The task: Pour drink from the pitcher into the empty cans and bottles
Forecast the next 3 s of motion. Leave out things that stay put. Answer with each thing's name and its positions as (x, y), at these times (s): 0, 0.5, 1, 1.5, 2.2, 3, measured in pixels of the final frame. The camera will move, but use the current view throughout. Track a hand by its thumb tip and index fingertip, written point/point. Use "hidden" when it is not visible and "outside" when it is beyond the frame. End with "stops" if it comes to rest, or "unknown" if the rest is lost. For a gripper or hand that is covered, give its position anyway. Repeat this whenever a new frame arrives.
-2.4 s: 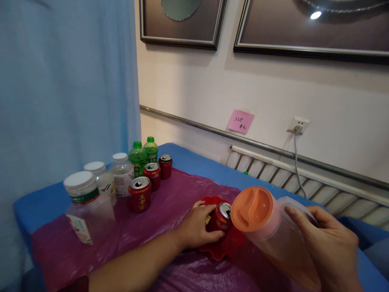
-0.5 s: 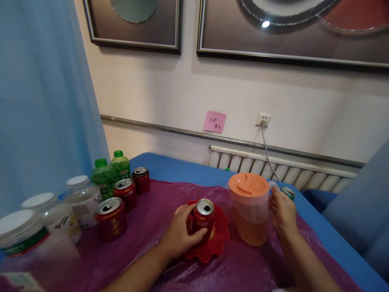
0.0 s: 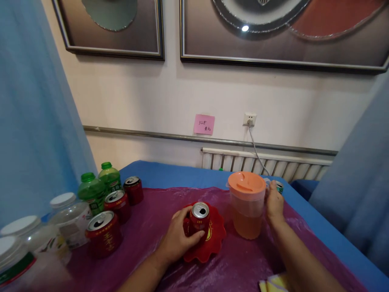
red drink can: (199, 221) (199, 219) (202, 215) (203, 212) (199, 217) (198, 220)
right hand: (271, 180)/(263, 192) (269, 186)/(272, 184) (288, 248)/(289, 266) (281, 252)/(281, 263) (277, 251)/(277, 262) (218, 242)/(221, 214)

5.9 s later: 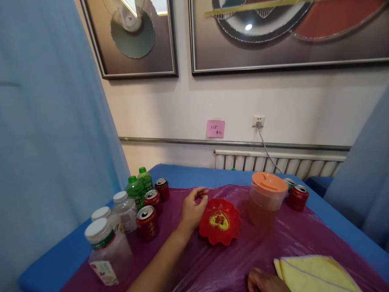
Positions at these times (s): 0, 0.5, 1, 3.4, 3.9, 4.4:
clear pitcher with orange lid: (265, 200) (265, 200) (265, 200) (263, 197) (264, 197) (256, 187)
red drink can: (148, 223) (151, 219) (153, 215) (218, 199) stops
left hand: (205, 196)/(206, 189) (169, 211)/(165, 200) (159, 211)/(142, 203) (220, 204)/(213, 192) (220, 205)/(213, 193) (220, 208)/(214, 195)

